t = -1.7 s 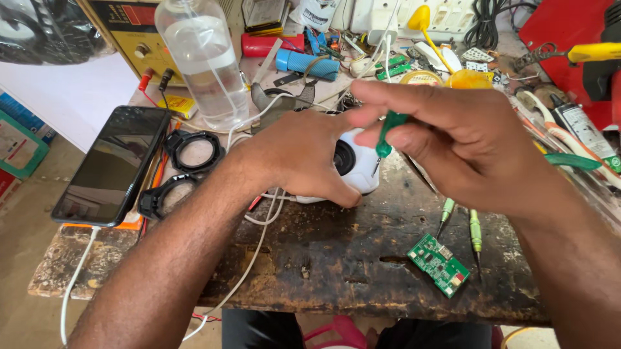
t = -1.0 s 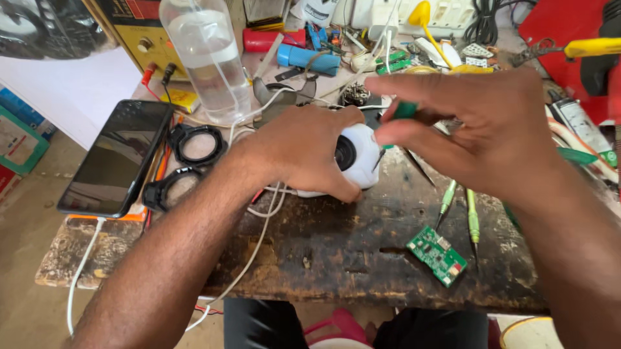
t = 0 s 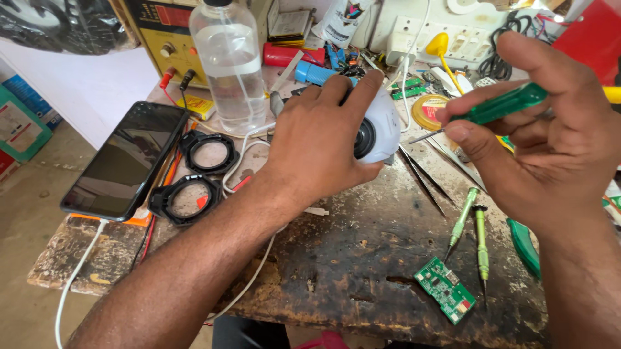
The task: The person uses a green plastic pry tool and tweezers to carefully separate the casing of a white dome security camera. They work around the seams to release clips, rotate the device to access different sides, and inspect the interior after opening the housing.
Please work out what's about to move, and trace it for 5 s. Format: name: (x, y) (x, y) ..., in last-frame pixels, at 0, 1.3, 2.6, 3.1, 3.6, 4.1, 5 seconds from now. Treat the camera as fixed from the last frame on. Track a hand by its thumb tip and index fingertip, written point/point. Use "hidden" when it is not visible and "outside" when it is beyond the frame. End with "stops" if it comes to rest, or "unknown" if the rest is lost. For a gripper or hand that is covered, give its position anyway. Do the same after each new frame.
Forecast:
white and black speaker-like device: (369, 130) (367, 122) (374, 116) (374, 111) (405, 132) (399, 139) (397, 148)
green-handled screwdriver: (488, 110) (441, 149) (450, 120) (449, 137) (448, 165) stops
left hand: (372, 163)/(374, 71) (373, 160)/(363, 62) (392, 153)/(379, 45) (404, 144)/(361, 48) (373, 219)/(415, 64) (377, 195)/(404, 72) (377, 196)/(386, 89)
right hand: (457, 124)/(507, 50) (420, 153)/(433, 114) (439, 139)/(446, 85) (421, 132)/(427, 111) (390, 202)/(429, 70) (396, 206)/(422, 83) (409, 198)/(406, 96)

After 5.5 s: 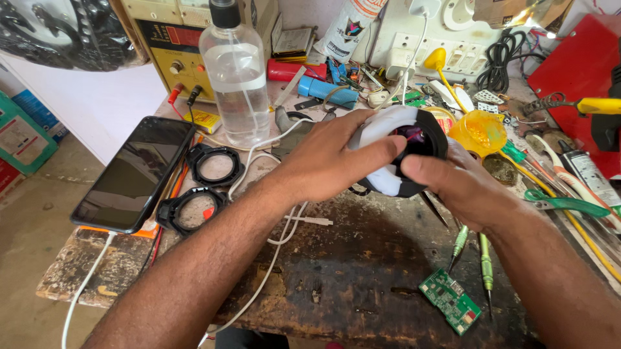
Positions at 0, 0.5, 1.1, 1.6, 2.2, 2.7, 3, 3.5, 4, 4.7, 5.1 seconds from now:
white and black speaker-like device: (400, 150) (399, 150) (422, 136) (425, 141) (410, 134) (411, 128) (412, 124) (418, 123) (419, 129) (396, 142) (454, 112)
left hand: (396, 148)/(378, 115) (395, 141)/(384, 139) (419, 204)/(401, 91) (424, 197)/(394, 91) (413, 185)/(391, 87) (409, 198)/(374, 61) (401, 199)/(363, 58) (396, 199)/(373, 65) (376, 169)/(361, 59) (347, 86)/(350, 73) (389, 133)/(394, 101)
right hand: (413, 162)/(393, 142) (424, 142)/(386, 145) (485, 104)/(409, 110) (469, 108)/(415, 111) (481, 122)/(410, 103) (488, 115)/(409, 106) (496, 106)/(412, 105) (506, 103)/(409, 97) (438, 149)/(422, 94) (400, 144)/(410, 100) (541, 78)/(439, 88)

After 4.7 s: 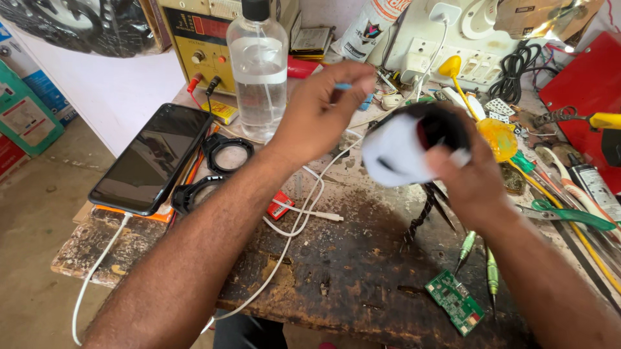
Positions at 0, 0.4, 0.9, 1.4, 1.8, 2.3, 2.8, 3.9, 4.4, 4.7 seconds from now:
white and black speaker-like device: (415, 144) (477, 118) (454, 127) (412, 132) (389, 107) (364, 89) (371, 93) (379, 107) (382, 115) (383, 116)
black metal tweezers: (439, 201) (439, 201) (439, 201) (439, 201) (432, 175) (564, 118) (484, 190) (467, 193) (458, 181) (462, 176)
left hand: (371, 87)/(374, 74) (412, 135)/(418, 104) (388, 105)/(395, 91) (416, 143)/(401, 100) (394, 124)/(386, 76) (350, 92)/(358, 69) (351, 100)/(365, 68) (361, 107)/(369, 82) (370, 114)/(372, 90) (372, 115)/(374, 91)
right hand: (420, 146)/(431, 104) (568, 90)/(461, 94) (546, 96)/(449, 96) (504, 96)/(449, 119) (435, 197)/(446, 187) (481, 129)/(501, 112) (410, 171)/(416, 160) (404, 177)/(402, 161) (402, 177)/(399, 160) (406, 171)/(404, 160)

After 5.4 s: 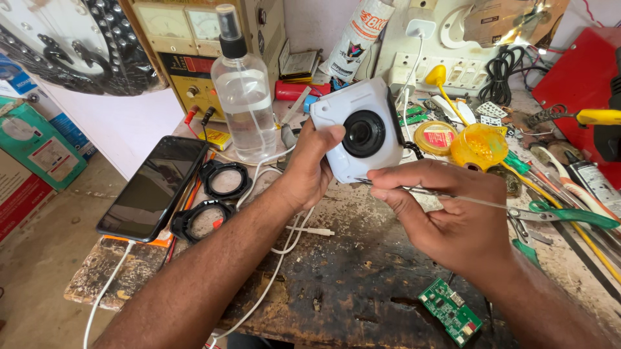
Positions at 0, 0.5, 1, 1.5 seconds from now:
white and black speaker-like device: (356, 130) (357, 129) (355, 126) (347, 115)
black metal tweezers: (430, 193) (418, 197) (440, 195) (434, 218)
left hand: (336, 129)/(348, 109) (341, 132)/(349, 103) (333, 126)/(346, 101) (324, 124)/(340, 92)
right hand: (384, 188)/(382, 179) (371, 194)/(371, 178) (379, 196)/(383, 177) (378, 191)/(390, 183)

